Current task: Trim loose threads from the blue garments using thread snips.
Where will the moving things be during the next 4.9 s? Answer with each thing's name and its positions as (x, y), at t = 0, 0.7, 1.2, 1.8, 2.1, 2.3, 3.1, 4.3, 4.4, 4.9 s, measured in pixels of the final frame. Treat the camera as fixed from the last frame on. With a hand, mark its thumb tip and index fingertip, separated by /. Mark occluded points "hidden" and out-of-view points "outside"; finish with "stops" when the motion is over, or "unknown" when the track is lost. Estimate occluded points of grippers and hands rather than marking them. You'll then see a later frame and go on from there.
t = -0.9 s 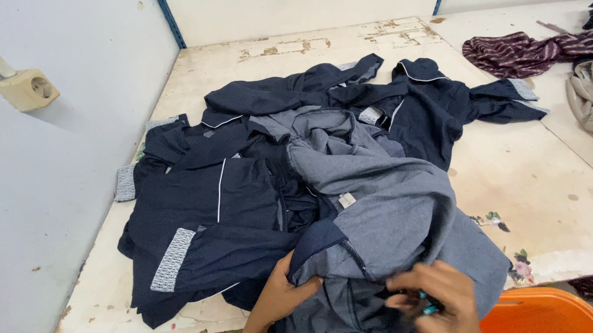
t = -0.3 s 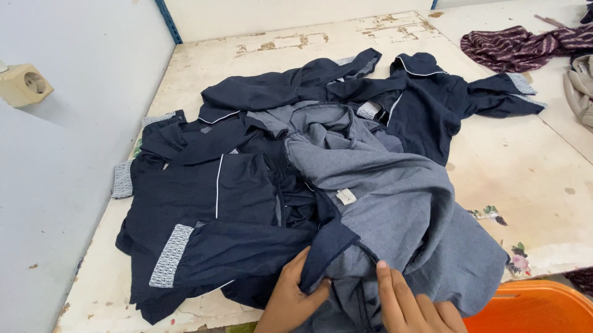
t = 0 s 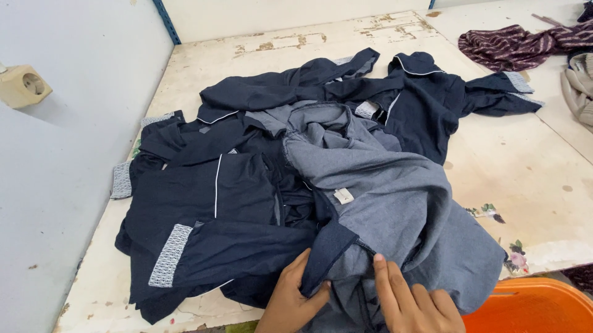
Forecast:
teal thread snips: hidden (373, 257) (384, 300) (367, 283) (374, 283) (373, 267) (374, 268) (369, 276) (377, 264) (431, 218)
left hand: (330, 278)/(338, 251) (307, 308)/(333, 285) (343, 274)/(344, 260) (337, 278)/(339, 262) (338, 288)/(337, 259) (342, 293)/(341, 256) (345, 298)/(340, 266) (351, 295)/(349, 279) (347, 290)/(333, 279) (306, 294)/(276, 278)
right hand: (390, 280)/(381, 258) (361, 258)/(350, 247) (358, 296)/(358, 293) (355, 279)/(363, 270) (357, 288)/(366, 265) (366, 271)/(349, 249) (359, 268)/(369, 264) (347, 293)/(351, 257) (364, 268)/(360, 260) (406, 214)/(417, 212)

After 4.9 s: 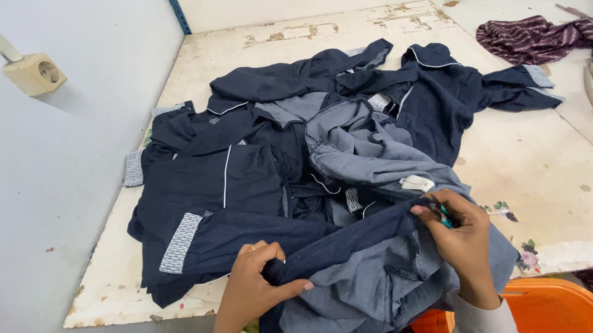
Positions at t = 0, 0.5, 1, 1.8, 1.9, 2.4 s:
teal thread snips: (441, 215) (423, 228) (402, 235) (352, 258) (355, 259) (392, 271)
left hand: (311, 286)/(282, 270) (330, 260)/(311, 220) (343, 235)/(339, 220) (326, 237)/(315, 231) (323, 234)/(313, 225) (352, 246)/(340, 212)
right hand: (415, 210)/(427, 208) (393, 225)/(399, 218) (379, 230)/(385, 223) (343, 258)/(357, 252) (346, 258)/(360, 252) (375, 267)/(399, 256)

